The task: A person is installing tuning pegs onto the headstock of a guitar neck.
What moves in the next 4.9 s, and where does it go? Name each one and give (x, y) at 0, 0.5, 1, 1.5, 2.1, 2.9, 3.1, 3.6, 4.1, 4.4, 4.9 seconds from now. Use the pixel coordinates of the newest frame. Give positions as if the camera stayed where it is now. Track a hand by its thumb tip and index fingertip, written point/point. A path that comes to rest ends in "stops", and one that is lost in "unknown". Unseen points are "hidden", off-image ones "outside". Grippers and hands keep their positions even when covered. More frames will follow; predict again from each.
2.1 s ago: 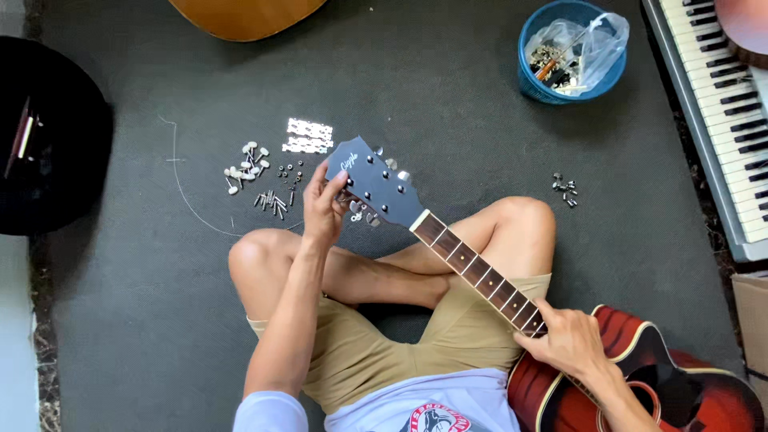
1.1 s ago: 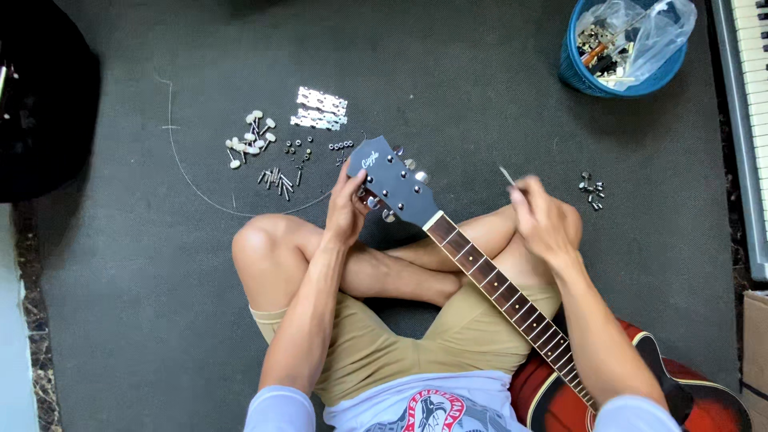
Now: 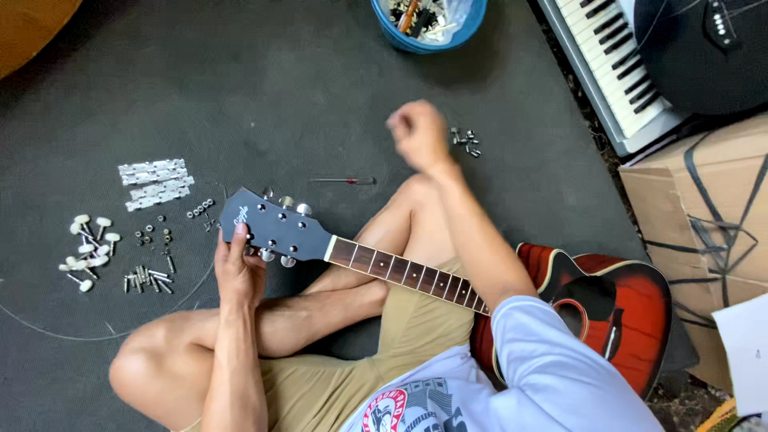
left hand: (240, 225)/(239, 217) (248, 218)/(258, 225) (217, 223)/(255, 222) (229, 222)/(261, 220) (234, 222)/(263, 219) (261, 221)/(268, 233) (266, 218)/(264, 236) (233, 222)/(264, 232) (224, 236)/(249, 240) (238, 234)/(253, 242) (246, 237)/(276, 226)
right hand: (393, 117)/(393, 120) (456, 139)/(464, 130) (454, 147)/(458, 138) (455, 145)/(459, 138) (456, 137)/(458, 130) (453, 135)/(460, 126) (450, 132)/(456, 125) stops

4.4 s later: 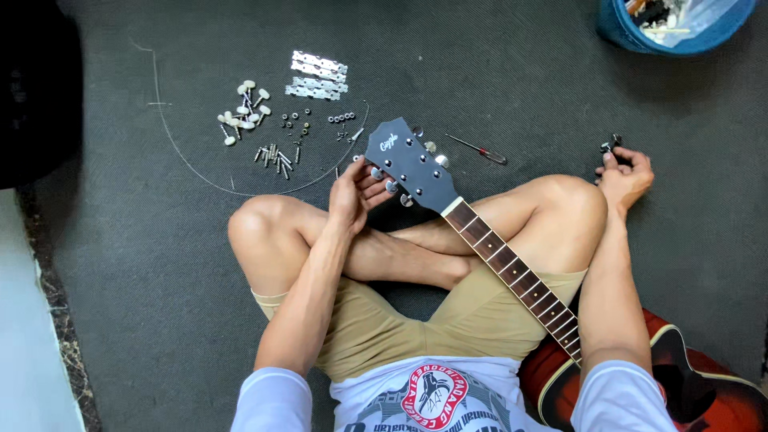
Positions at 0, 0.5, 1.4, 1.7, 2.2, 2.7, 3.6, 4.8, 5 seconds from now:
chrome tuning peg: (611, 144) (608, 143) (606, 143) (606, 143) (606, 143) (607, 144) (615, 138) (582, 139) (570, 134)
left hand: (364, 156)/(373, 170) (369, 162)/(398, 165) (362, 157)/(389, 178) (362, 156)/(391, 176) (365, 153)/(390, 176) (365, 153)/(390, 178) (354, 155)/(370, 167) (595, 136)/(587, 147) (578, 128)/(572, 144)
right hand: (610, 151)/(614, 151) (606, 151)/(610, 145) (625, 167)/(659, 150) (666, 184)/(689, 174) (659, 182)/(667, 177) (610, 157)/(613, 152) (614, 144)/(615, 142) (599, 134)/(587, 150) (586, 142)/(582, 146)

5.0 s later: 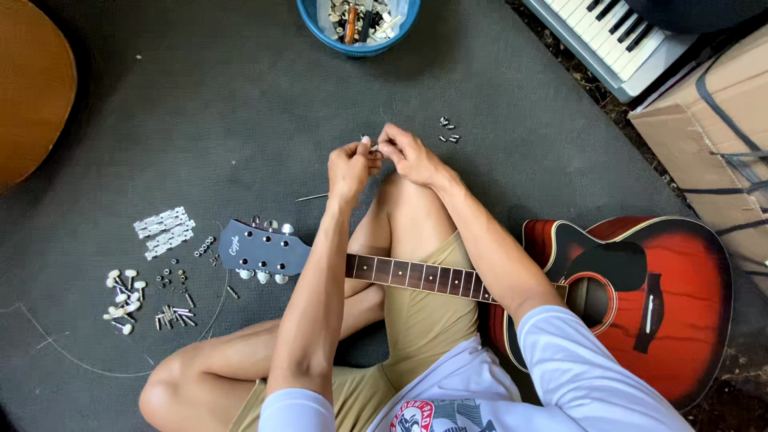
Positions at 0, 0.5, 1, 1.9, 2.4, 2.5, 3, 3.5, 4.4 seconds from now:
chrome tuning peg: (371, 145) (368, 146) (364, 143) (365, 146) (385, 108) (389, 97) stops
left hand: (367, 140)/(377, 150) (366, 143)/(374, 146) (362, 140)/(372, 144) (365, 144)/(373, 149) (363, 143)/(349, 143) (348, 158)/(340, 150) (164, 312)/(166, 302) (190, 287)/(197, 280) (233, 279)/(235, 274)
right hand: (381, 144)/(382, 148) (379, 150)/(379, 150) (375, 141)/(379, 152) (375, 149)/(379, 154) (392, 111)/(396, 116) (397, 100)/(400, 103) (461, 121)/(455, 123) (450, 144)/(452, 135) (450, 142)/(451, 132)

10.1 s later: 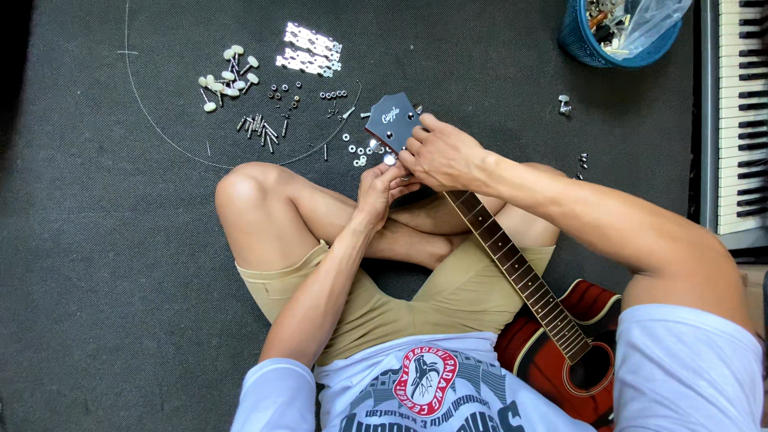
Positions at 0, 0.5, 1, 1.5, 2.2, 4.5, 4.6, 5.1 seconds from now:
right hand: (415, 167)/(417, 154) (420, 170)/(420, 156) (419, 168)/(420, 157) (519, 147)/(526, 143) (602, 170)/(606, 158) (576, 53)/(581, 54) (575, 54)/(579, 55) (597, 32)/(596, 39)

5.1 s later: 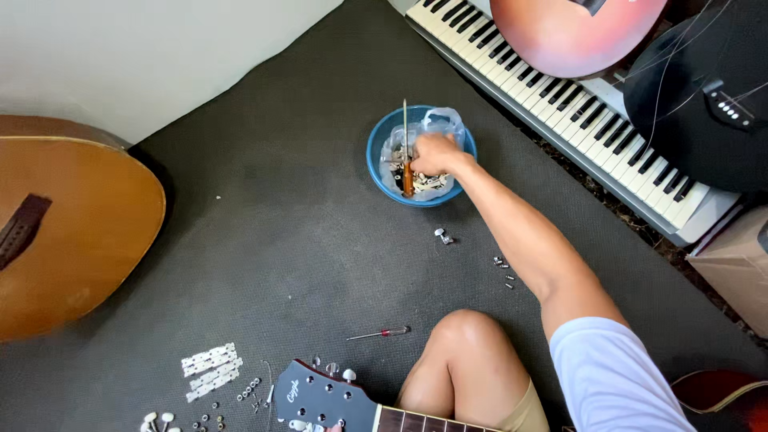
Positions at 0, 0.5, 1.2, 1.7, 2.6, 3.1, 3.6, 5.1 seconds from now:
red sunburst acoustic guitar: hidden (489, 431) outside outside outside outside outside outside
Y-shaped metal socket wrench: hidden (433, 123) outside outside outside outside outside outside
right hand: (414, 168)/(420, 168) (436, 130)/(433, 139) outside outside outside outside outside outside

